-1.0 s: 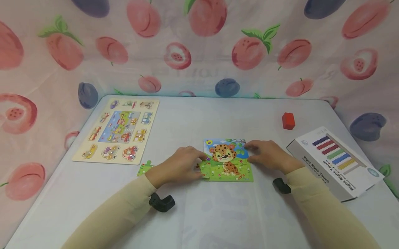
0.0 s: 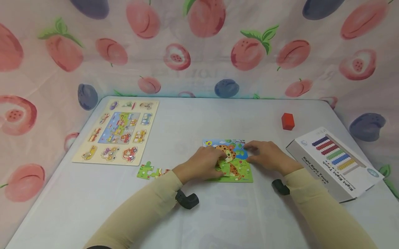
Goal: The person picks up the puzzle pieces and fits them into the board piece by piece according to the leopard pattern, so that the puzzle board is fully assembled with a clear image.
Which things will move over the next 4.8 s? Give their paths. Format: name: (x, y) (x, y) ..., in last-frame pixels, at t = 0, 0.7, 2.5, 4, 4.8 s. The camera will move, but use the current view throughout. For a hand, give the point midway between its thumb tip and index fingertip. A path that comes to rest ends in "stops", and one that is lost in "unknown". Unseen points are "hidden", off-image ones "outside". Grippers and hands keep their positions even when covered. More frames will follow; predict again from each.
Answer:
green puzzle piece with leopard tail: (224, 167) (235, 168) (242, 172) stops
left hand: (226, 166) (235, 166) (240, 168) (241, 169) (222, 163)

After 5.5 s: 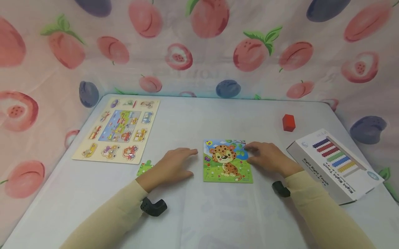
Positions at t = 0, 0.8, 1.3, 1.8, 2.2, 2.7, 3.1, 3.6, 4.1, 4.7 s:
puzzle piece with leopard body and paws: (162, 173) (162, 173) (162, 174) (170, 173) (178, 172) (184, 173) (192, 172) (206, 171) (218, 170) (224, 170)
left hand: (196, 163) (164, 169) (160, 172) (167, 172) (175, 171) (182, 172) (190, 170) (202, 170) (214, 170) (222, 171)

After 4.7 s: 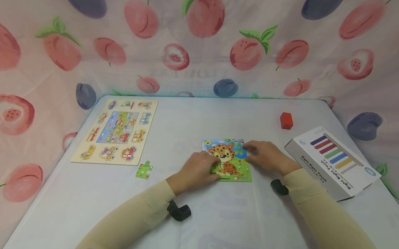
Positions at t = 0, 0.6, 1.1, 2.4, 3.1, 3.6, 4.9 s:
left hand: (221, 171) (224, 170) (225, 169) (222, 165) (196, 160) (180, 161) (150, 166)

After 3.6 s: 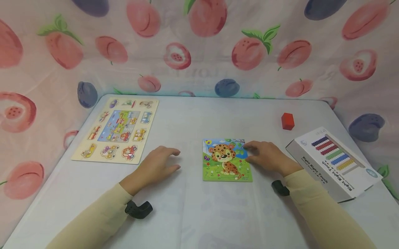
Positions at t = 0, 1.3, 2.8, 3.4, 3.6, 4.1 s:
green grass puzzle piece with flowers: hidden (145, 167) (168, 165) (186, 164) (191, 165) (202, 167)
left hand: (180, 160) (151, 166) (174, 164) (191, 164) (197, 164) (207, 168)

